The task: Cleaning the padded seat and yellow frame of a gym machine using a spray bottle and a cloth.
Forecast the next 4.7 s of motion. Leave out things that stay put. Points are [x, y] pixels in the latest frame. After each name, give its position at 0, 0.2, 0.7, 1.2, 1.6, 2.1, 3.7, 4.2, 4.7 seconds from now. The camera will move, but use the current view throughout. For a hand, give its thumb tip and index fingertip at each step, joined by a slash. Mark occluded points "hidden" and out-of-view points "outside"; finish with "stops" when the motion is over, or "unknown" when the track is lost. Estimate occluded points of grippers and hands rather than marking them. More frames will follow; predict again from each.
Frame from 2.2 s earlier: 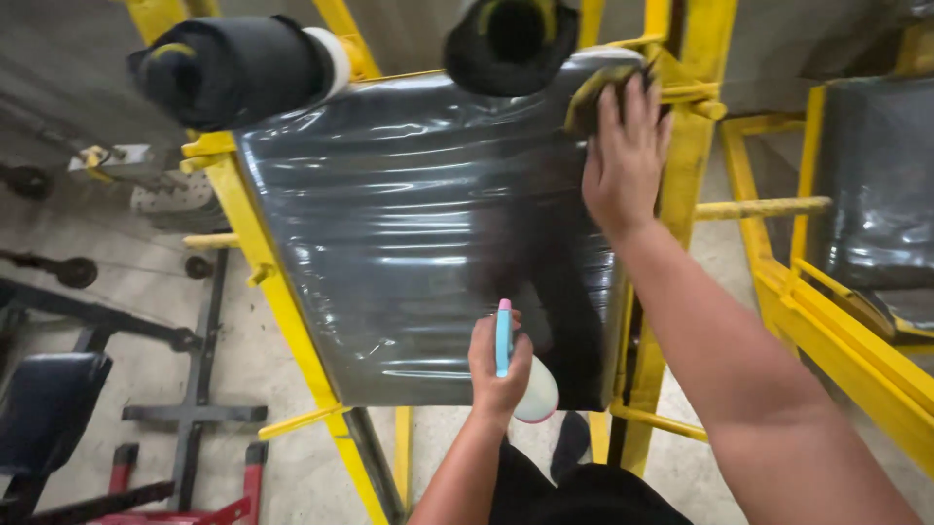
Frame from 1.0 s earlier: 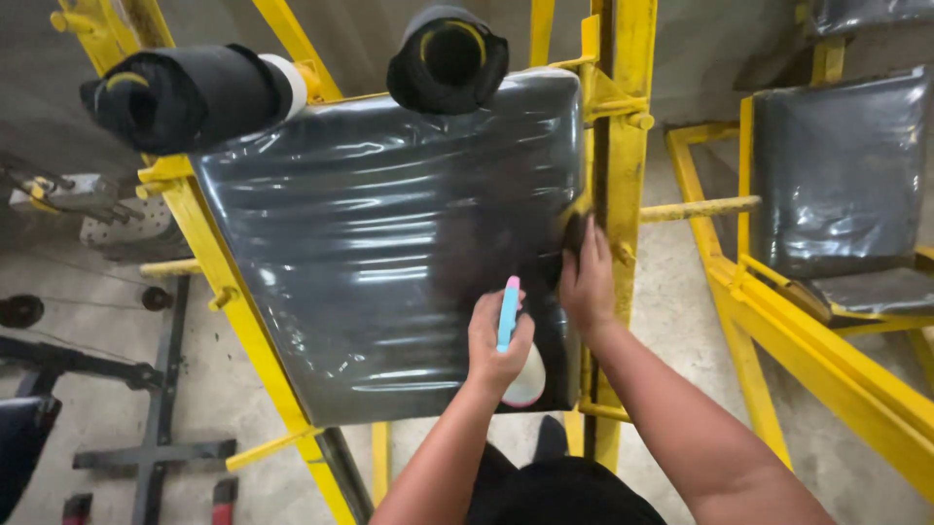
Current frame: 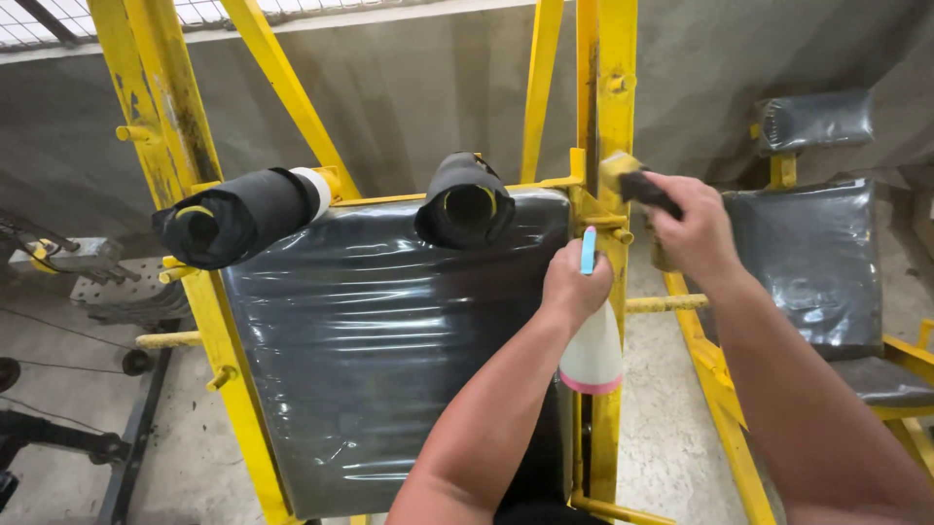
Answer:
white spray bottle with blue and pink trigger: [590, 324] [582, 328] [570, 327] [568, 326] [566, 326] [564, 326] [581, 271] [579, 272] [580, 282]
dirty yellow and black cloth: [639, 193] [579, 185] [592, 183] [592, 185] [589, 194] [585, 189] [605, 140] [611, 176] [608, 204]
left hand: [599, 251]/[593, 258] [590, 258]/[586, 268] [587, 261]/[585, 265] [584, 262]/[583, 267] [584, 258]/[584, 267] [580, 260]/[578, 265] [599, 210]/[597, 216] [598, 212]/[598, 217] [596, 217]/[596, 221]
right hand: [652, 205]/[651, 173] [603, 208]/[591, 180] [600, 209]/[582, 194] [600, 212]/[586, 191] [601, 222]/[587, 205] [591, 216]/[578, 198] [634, 153]/[615, 134] [641, 193]/[613, 183] unknown

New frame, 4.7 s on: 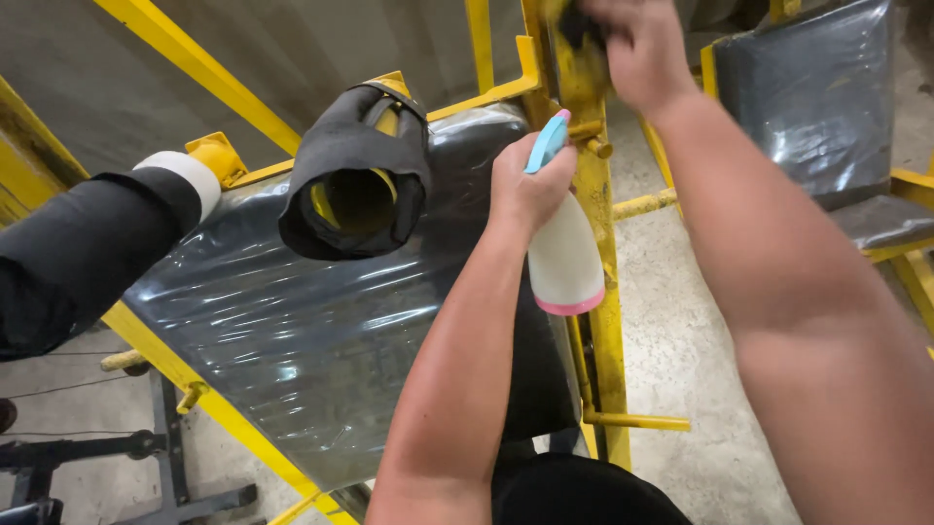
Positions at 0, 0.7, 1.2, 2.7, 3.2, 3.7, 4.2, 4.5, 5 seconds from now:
white spray bottle with blue and pink trigger: [563, 230] [571, 349] [569, 386] [560, 377] [559, 371] [556, 366] [570, 386] [585, 455] [586, 510]
dirty yellow and black cloth: [584, 120] [585, 172] [595, 261] [601, 266] [573, 213] [576, 218] [633, 270] [622, 352] [612, 358]
left hand: [571, 144]/[572, 149] [584, 283]/[579, 283] [580, 319]/[576, 320] [572, 310]/[566, 313] [570, 304]/[565, 307] [573, 299]/[564, 298] [592, 323]/[586, 317] [607, 393]/[598, 383] [612, 449]/[602, 444]

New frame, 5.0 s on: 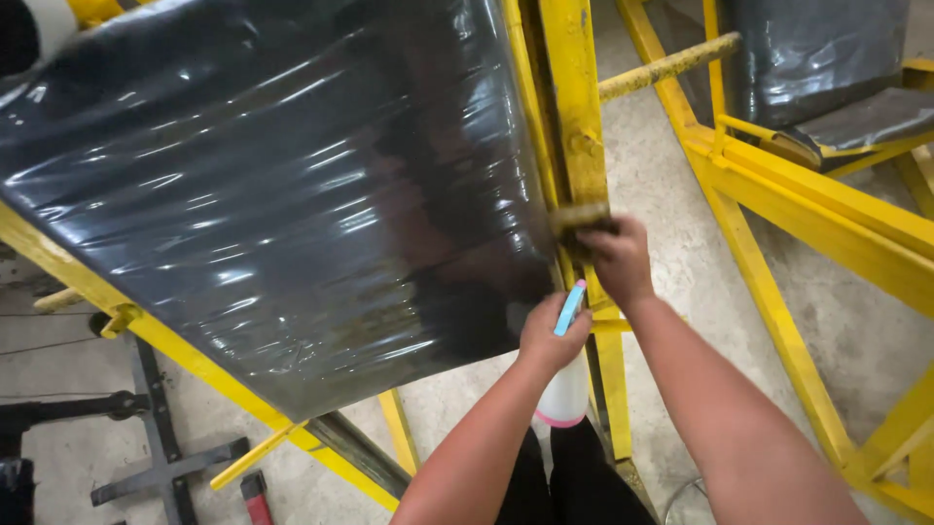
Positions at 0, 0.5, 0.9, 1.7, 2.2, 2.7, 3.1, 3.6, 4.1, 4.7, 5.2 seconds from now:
white spray bottle with blue and pink trigger: [563, 372] [550, 412] [551, 435] [587, 420] [596, 433] [596, 427] [593, 429] [591, 428] [575, 428] [583, 424] [588, 428]
dirty yellow and black cloth: [582, 229] [627, 232] [592, 272] [576, 258] [585, 299] [634, 295] [579, 301] [681, 299] [599, 305] [622, 289] [611, 299]
left hand: [585, 313]/[576, 312] [576, 360]/[565, 355] [575, 378]/[566, 372] [593, 366]/[584, 357] [602, 378]/[589, 368] [604, 376]/[589, 366] [602, 379]/[588, 365] [602, 374]/[586, 357] [579, 375]/[567, 366] [587, 375]/[574, 357] [594, 381]/[582, 368]
right hand: [588, 243]/[581, 234] [637, 252]/[629, 231] [609, 292]/[596, 270] [585, 283]/[567, 258] [589, 325]/[588, 297] [643, 319]/[636, 295] [600, 325]/[586, 299] [689, 309]/[685, 296] [613, 293]/[600, 288] [628, 302]/[610, 294] [637, 322]/[617, 298]

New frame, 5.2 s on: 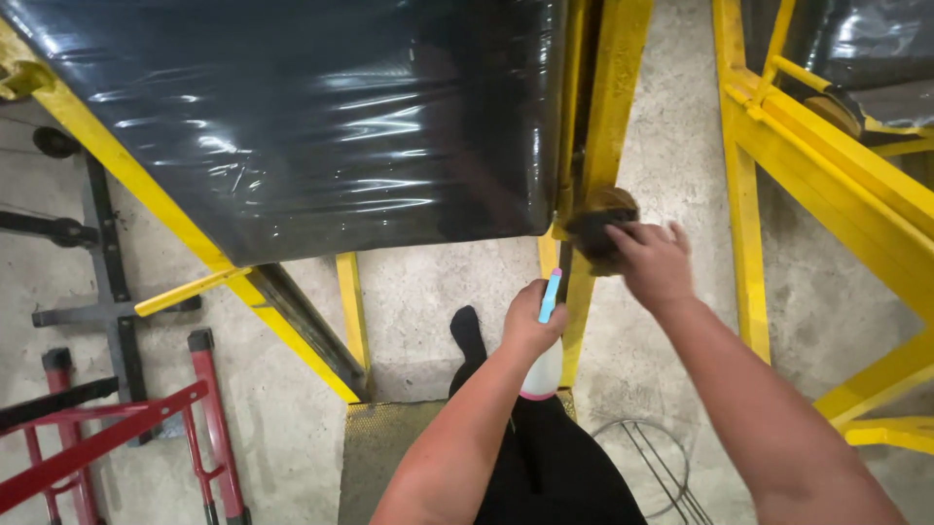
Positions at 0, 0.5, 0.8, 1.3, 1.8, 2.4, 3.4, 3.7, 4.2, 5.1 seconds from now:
white spray bottle with blue and pink trigger: [543, 351] [552, 332] [558, 311] [570, 255] [561, 280] [544, 306] [588, 134] [592, 133] [535, 221] [483, 286]
dirty yellow and black cloth: [601, 230] [588, 158] [602, 182] [613, 94] [606, 77] [591, 214] outside outside [652, 27] [547, 207]
left hand: [561, 308]/[553, 294] [570, 285]/[563, 271] [586, 264]/[579, 245] [597, 209]/[589, 200] [582, 231]/[579, 209] [562, 252]/[555, 242] [615, 44]/[605, 53] [616, 50]/[609, 54] [554, 156]/[548, 152] [489, 218]/[482, 211]
right hand: [622, 260]/[607, 231] [599, 196]/[606, 174] [602, 216]/[610, 196] [624, 131]/[631, 108] [621, 120]/[626, 90] [602, 225]/[598, 215] outside outside [670, 50]/[658, 16] [536, 234]/[558, 204]

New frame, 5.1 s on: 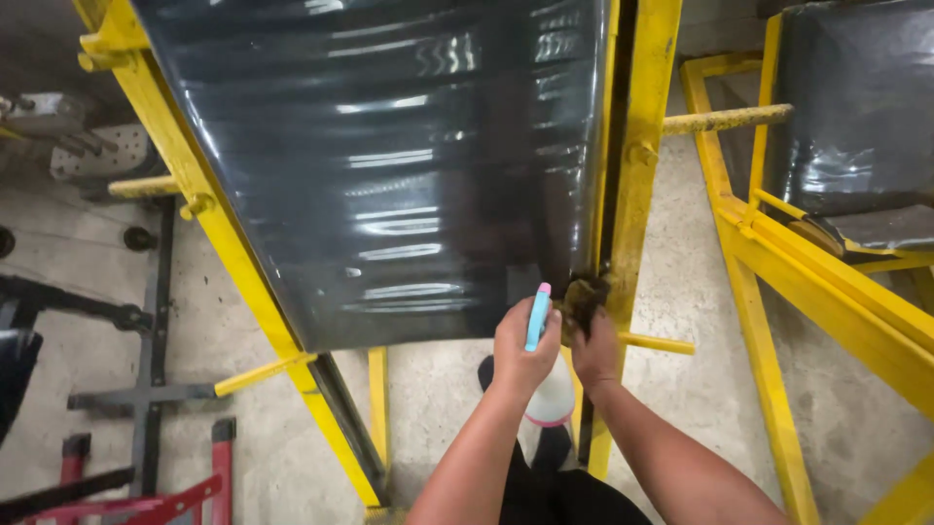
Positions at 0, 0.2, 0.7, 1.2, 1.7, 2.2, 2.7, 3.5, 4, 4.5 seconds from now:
white spray bottle with blue and pink trigger: [547, 372] [553, 345] [524, 280] [506, 284] [514, 322] [463, 392] [464, 417] [327, 445] [403, 416] [452, 427]
dirty yellow and black cloth: [585, 300] [589, 235] outside [572, 29] [526, 218] [414, 295] [476, 364] [316, 358] [527, 344] [623, 346]
left hand: [554, 312]/[547, 305] [563, 287]/[558, 281] [549, 224]/[544, 218] [520, 227]/[515, 218] [514, 272]/[508, 260] [455, 356]/[439, 340] [455, 387]/[436, 371] [322, 418]/[302, 406] [411, 393]/[403, 370] [466, 405]/[464, 380]
right hand: [575, 324]/[595, 298] [590, 260]/[608, 222] outside [604, 56]/outside [566, 254]/[536, 224] [455, 313]/[427, 296] [506, 372]/[475, 369] [318, 373]/[303, 369] [533, 367]/[526, 364] [619, 350]/[634, 342]

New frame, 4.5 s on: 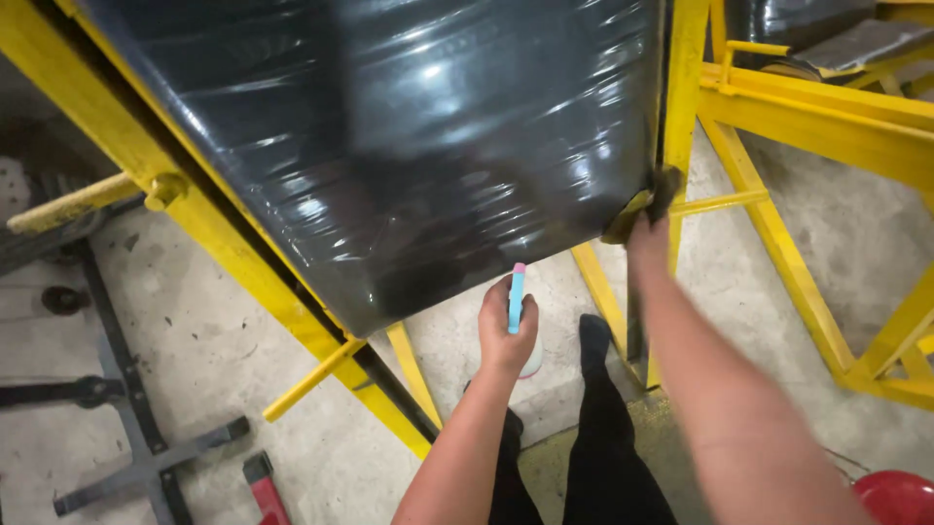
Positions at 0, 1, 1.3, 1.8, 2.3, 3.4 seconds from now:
white spray bottle with blue and pink trigger: [521, 327] [371, 346] [323, 356] [303, 349] [301, 336] [336, 332]
dirty yellow and black cloth: [642, 209] [465, 281] [329, 237] [316, 274] [107, 93] [315, 88]
left hand: [529, 300]/[516, 278] [378, 321]/[361, 305] [323, 328]/[303, 316] [295, 322]/[275, 308] [292, 308]/[267, 291] [341, 301]/[322, 272]
right hand: [641, 212]/[650, 203] [465, 268]/[460, 271] [335, 248]/[324, 238] [319, 286]/[290, 265] [176, 99]/[147, 91] [358, 133]/[351, 95]

